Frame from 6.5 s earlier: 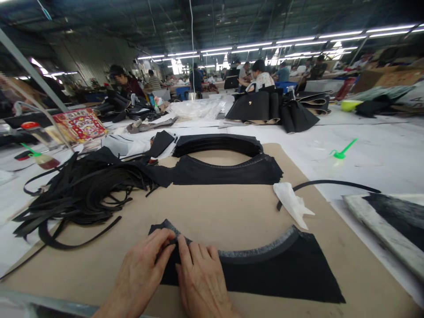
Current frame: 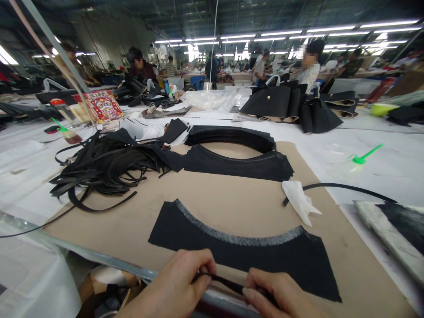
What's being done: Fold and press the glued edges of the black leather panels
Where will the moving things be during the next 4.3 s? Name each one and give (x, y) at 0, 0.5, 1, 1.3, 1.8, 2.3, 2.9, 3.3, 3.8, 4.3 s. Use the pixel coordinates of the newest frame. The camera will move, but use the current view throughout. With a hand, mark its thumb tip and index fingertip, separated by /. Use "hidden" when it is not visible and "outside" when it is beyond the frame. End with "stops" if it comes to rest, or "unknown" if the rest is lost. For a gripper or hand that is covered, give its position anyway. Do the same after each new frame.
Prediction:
thin black strip: (229, 284) (244, 266) (243, 248) (241, 246) (240, 245) (239, 245) (237, 243) (236, 243) (232, 245) (229, 239)
left hand: (206, 282)/(215, 287) (220, 258)/(225, 265) (226, 242)/(227, 245) (224, 239)/(226, 242) (222, 238)/(225, 242) (222, 237)/(225, 243) (219, 242)/(220, 233) (219, 241)/(220, 243) (213, 239)/(212, 242) (213, 232)/(212, 234)

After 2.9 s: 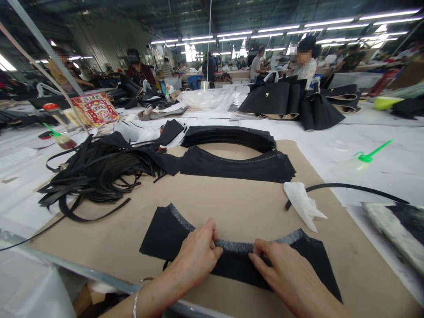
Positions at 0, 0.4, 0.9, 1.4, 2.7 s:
thin black strip: (235, 254) (234, 254) (229, 256) (226, 248) (226, 248)
left hand: (215, 252)/(216, 243) (215, 252)/(216, 254) (209, 250)/(207, 254) (209, 242)/(208, 244) (207, 239)/(209, 244)
right hand: (256, 252)/(259, 266) (254, 254)/(258, 268) (250, 255)/(253, 270) (247, 247)/(249, 261) (247, 244)/(248, 258)

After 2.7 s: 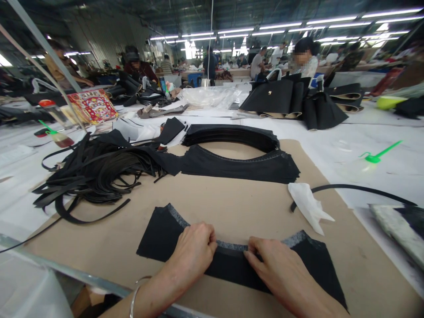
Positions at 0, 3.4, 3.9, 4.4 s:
right hand: (253, 248)/(254, 263) (309, 246)/(311, 250) (305, 244)/(309, 252) (245, 272)/(224, 257)

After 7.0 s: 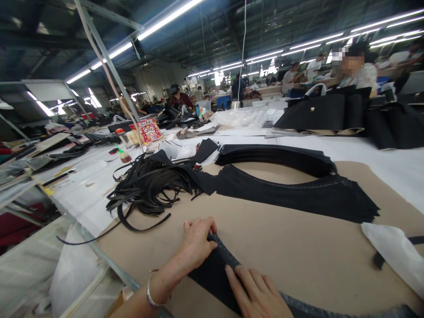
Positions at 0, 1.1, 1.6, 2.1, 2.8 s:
thin black strip: (262, 294) (244, 274) (315, 317) stops
left hand: (213, 244)/(215, 235) (204, 232)/(206, 226) unknown
right hand: (235, 283)/(226, 267) (227, 274)/(221, 259) (225, 271)/(224, 264) (227, 279)/(223, 258) (217, 248)/(210, 245)

